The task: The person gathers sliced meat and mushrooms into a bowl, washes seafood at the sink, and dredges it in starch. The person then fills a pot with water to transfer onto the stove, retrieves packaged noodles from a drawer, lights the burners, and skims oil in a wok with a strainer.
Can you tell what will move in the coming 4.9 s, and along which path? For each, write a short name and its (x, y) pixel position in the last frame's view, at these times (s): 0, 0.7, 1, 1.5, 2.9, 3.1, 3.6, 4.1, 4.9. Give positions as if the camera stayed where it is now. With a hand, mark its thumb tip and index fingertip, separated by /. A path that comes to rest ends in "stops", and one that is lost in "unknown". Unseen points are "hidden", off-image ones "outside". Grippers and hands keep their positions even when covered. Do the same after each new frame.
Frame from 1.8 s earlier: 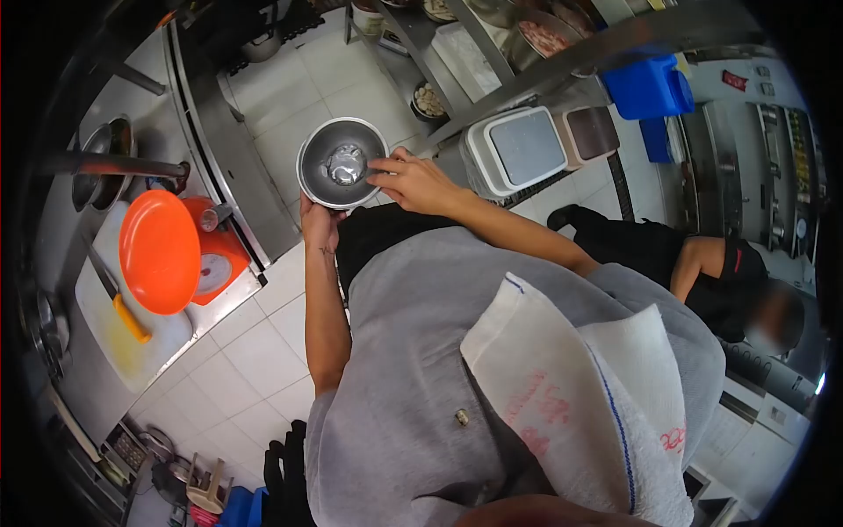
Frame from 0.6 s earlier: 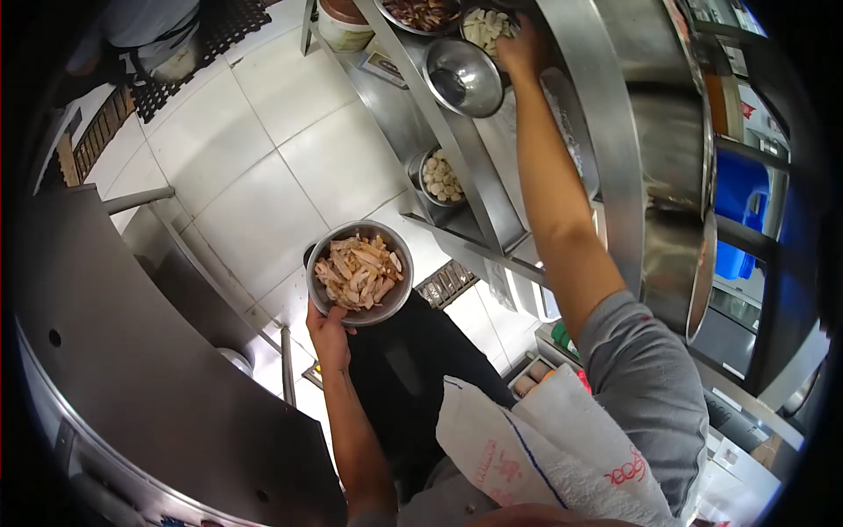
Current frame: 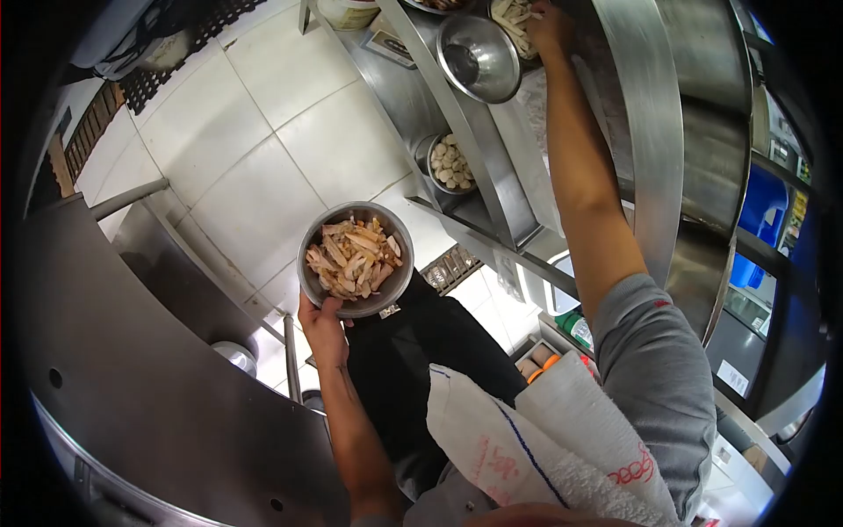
steel bowl of sliced meat: (356, 260) (379, 147) (370, 170) (369, 181) (337, 218) (337, 225) (352, 220) (362, 202) (361, 205)
handful of long mushroom slices: (529, 24) (368, 165) (360, 189) (360, 198) (328, 235) (330, 241) (344, 236) (352, 217) (352, 217)
handful of long mushroom slices: hidden hidden (524, 23) (535, 35) (342, 186) (340, 195) (359, 193) (372, 176) (372, 180)
handful of button mushroom pieces: hidden hidden hidden hidden (461, 158) (453, 144) (457, 159) (363, 202) (376, 223)
left hand: (337, 298)/(322, 269) (355, 192)/(343, 158) (345, 211)/(333, 178) (345, 221)/(332, 188) (317, 253)/(305, 227) (319, 260)/(307, 236) (332, 253)/(322, 229) (341, 228)/(336, 205) (341, 234)/(337, 211)
right hand: (530, 20)/(535, 12) (472, 97)/(463, 83) (532, 29)/(530, 14) (535, 26)/(535, 10) (453, 161)/(469, 148) (441, 151)/(462, 141) (462, 149)/(467, 143) (405, 197)/(404, 187) (462, 157)/(472, 150)

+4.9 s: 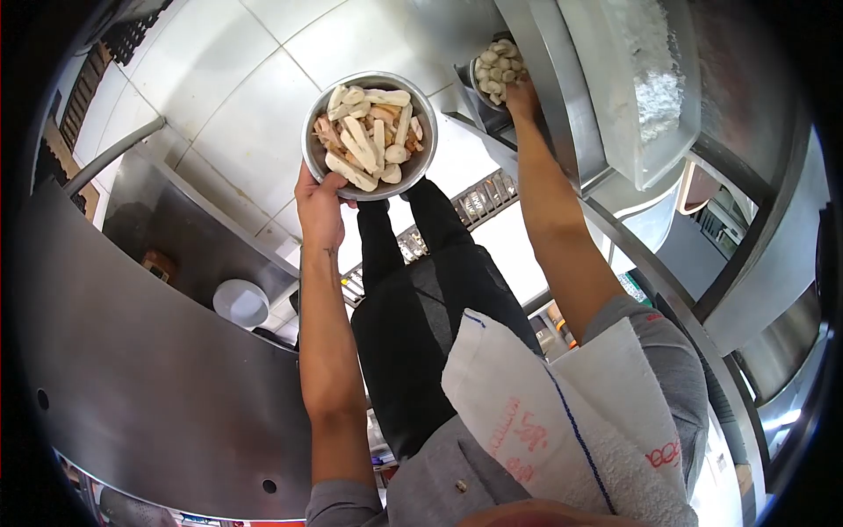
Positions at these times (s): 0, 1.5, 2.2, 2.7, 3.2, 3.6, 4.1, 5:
small steel mixing bowl: hidden (507, 269) (617, 324) (669, 304) (707, 239) (747, 203) (762, 177) (784, 131)
steel bowl of sliced meat: (370, 136) (413, 272) (672, 326) (782, 214) hidden hidden hidden hidden
handful of long mushroom slices: (358, 153) (393, 284) (667, 331) (779, 215) hidden hidden hidden hidden
handful of long mushroom slices: (386, 100) (446, 231) (679, 315) (782, 214) hidden hidden hidden hidden
left hand: (342, 177)/(336, 145) (363, 312)/(360, 260) (666, 341)/(675, 315) (776, 222)/(783, 206) unknown
right hand: (509, 76)/(522, 69) (561, 324)/(559, 293) (628, 353)/(630, 340) (675, 323)/(675, 316) (715, 255)/(714, 251) (756, 216)/(755, 213) (771, 191)/(768, 188) (786, 180)/(785, 178)

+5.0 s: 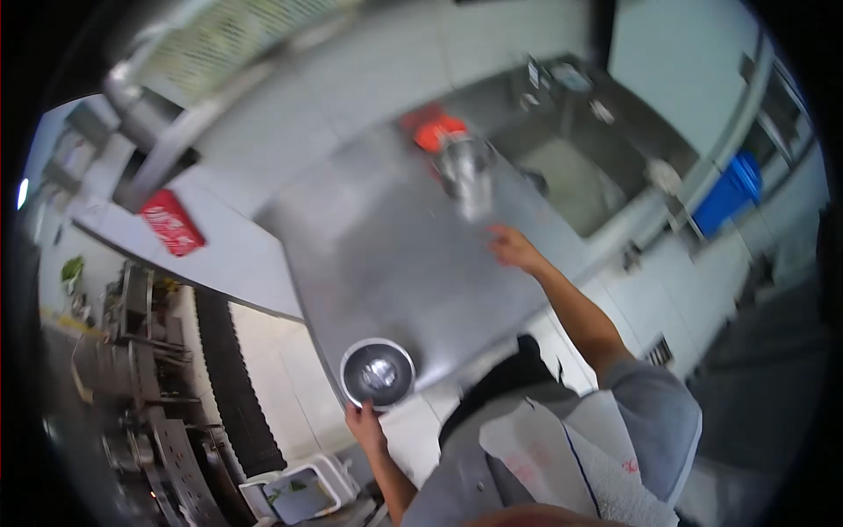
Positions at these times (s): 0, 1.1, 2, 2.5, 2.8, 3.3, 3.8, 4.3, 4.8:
small steel mixing bowl: (377, 374) (357, 444) (322, 397) (397, 357) (403, 387) (400, 420) (410, 395) (405, 411) (417, 398)
steel pot of seafood: hidden hidden outside outside outside outside outside outside (479, 81)
left hand: (367, 398)/(364, 393) (365, 466)/(362, 466) (329, 419)/(328, 416) (411, 385)/(404, 382) (419, 412)/(406, 409) (425, 434)/(415, 433) (427, 412)/(417, 408) (424, 431)/(411, 429) (428, 420)/(419, 416)
right hand: (490, 247)/(486, 232) (116, 79)/(130, 47) outside outside outside outside outside outside (616, 10)/(624, 5)

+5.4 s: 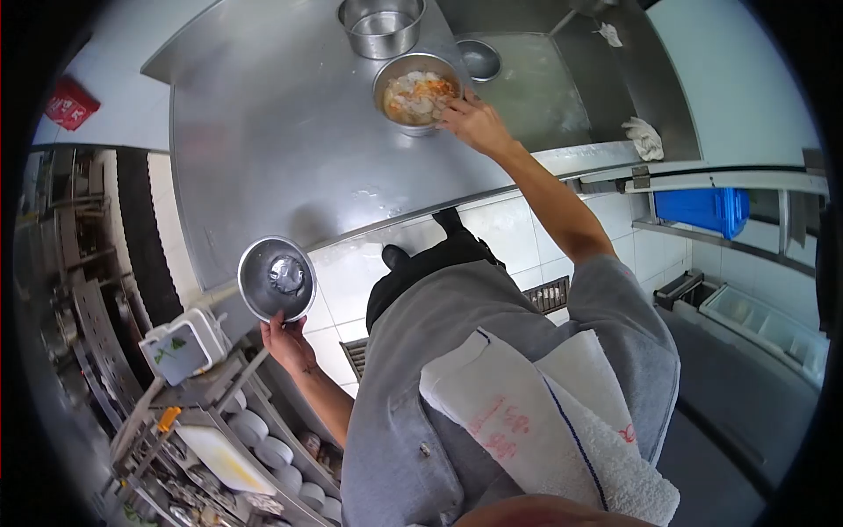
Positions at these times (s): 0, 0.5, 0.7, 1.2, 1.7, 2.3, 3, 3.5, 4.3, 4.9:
small steel mixing bowl: (277, 279) (335, 271) (339, 284) (331, 284) (328, 290) (328, 284) (334, 278) (336, 280) (335, 281) (337, 270)
white seafood pieces: hidden hidden hidden (425, 67) (427, 69) (430, 71) (414, 71) (414, 60) (423, 84) (415, 73)
left hand: (278, 312)/(272, 303) (342, 303)/(332, 295) (350, 314)/(339, 307) (341, 315)/(331, 308) (336, 321)/(328, 314) (335, 316)/(327, 307) (338, 307)/(333, 301) (340, 310)/(335, 303) (340, 311)/(334, 305) (341, 301)/(336, 294)
right hand: (444, 126)/(447, 114) (425, 102)/(419, 100) (424, 84)/(422, 84) (424, 64)/(410, 64) (418, 90)/(403, 89) (421, 76)/(417, 76) (415, 60)/(412, 63) (409, 53)/(408, 52) (428, 85)/(416, 82) (417, 68)/(407, 65)

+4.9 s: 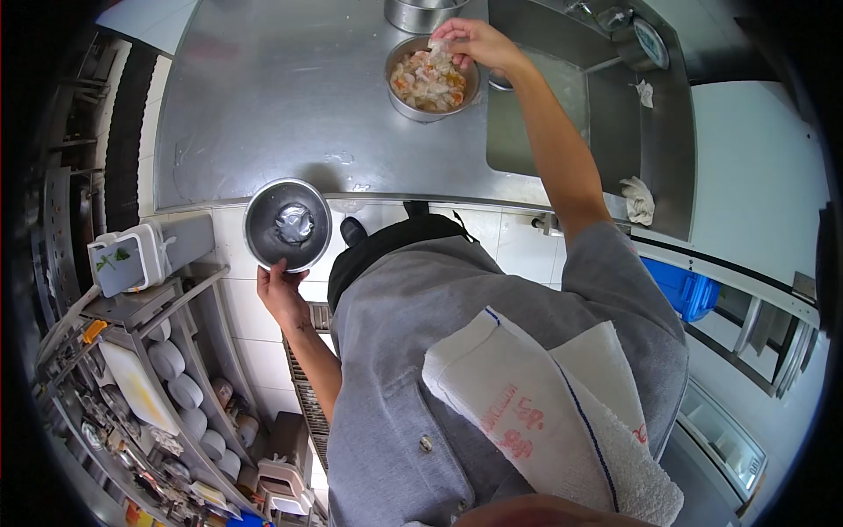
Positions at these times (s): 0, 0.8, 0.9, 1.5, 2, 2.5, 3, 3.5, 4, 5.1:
small steel mixing bowl: (287, 225) (284, 220) (283, 219) (286, 213) (288, 211) (291, 209) (290, 213) (289, 213) (289, 218) (339, 176)
white seafood pieces: (440, 53) (443, 57) (444, 57) (446, 60) (441, 50) (429, 65) (435, 65) (436, 63) (437, 62) (344, 185)
left hand: (281, 259)/(278, 251) (278, 254)/(275, 245) (278, 253)/(274, 244) (279, 246)/(277, 238) (280, 245)/(277, 237) (282, 243)/(280, 233) (283, 248)/(280, 239) (282, 247)/(280, 237) (284, 251)/(281, 243) (321, 207)/(324, 198)
right hand: (444, 48)/(434, 42) (445, 57)/(436, 51) (442, 82)/(434, 76) (449, 65)/(448, 57) (447, 59)/(439, 49) (432, 71)/(430, 66) (432, 73)/(428, 73) (434, 73)/(432, 69) (439, 70)/(436, 68) (440, 99)/(433, 100)

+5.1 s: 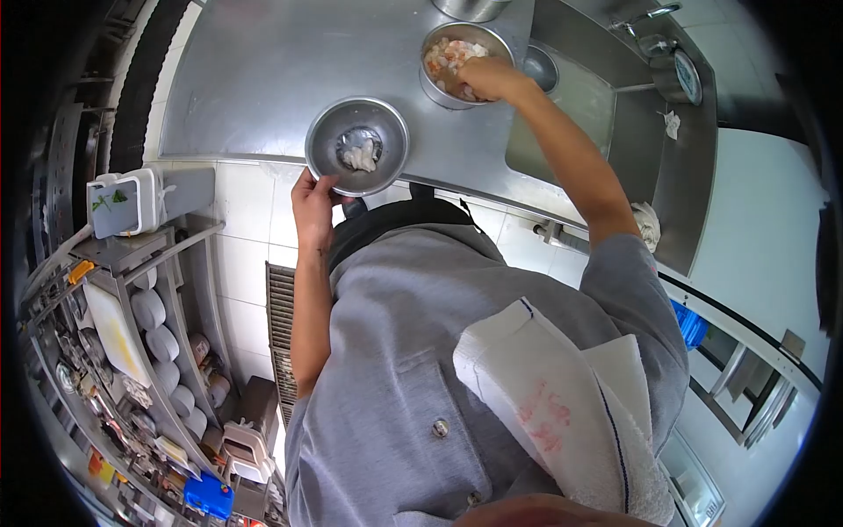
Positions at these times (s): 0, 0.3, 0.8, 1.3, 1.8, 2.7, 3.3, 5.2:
small steel mixing bowl: (357, 146) (350, 150) (375, 132) (359, 141) (356, 144) (352, 144) (377, 121) hidden
white seafood pieces: (360, 157) (354, 158) (379, 140) (365, 150) (360, 152) (358, 153) (373, 131) hidden
pale pink shrimp pieces: hidden (468, 60) (367, 128) (353, 140) (348, 142) (346, 142) hidden hidden
pale pink shrimp pieces: hidden hidden hidden (467, 72) (461, 76) (462, 76) (383, 118) hidden
left hand: (332, 175)/(337, 166) (328, 178)/(332, 169) (347, 159)/(352, 150) (336, 169)/(338, 160) (330, 172)/(334, 164) (330, 173)/(333, 165) (346, 146)/(351, 139) unknown
right hand: (472, 88)/(464, 88) (473, 66)/(471, 62) (445, 65)/(435, 59) (473, 73)/(457, 69) (464, 87)/(463, 84) (465, 78)/(456, 74) (429, 76)/(413, 70) unknown

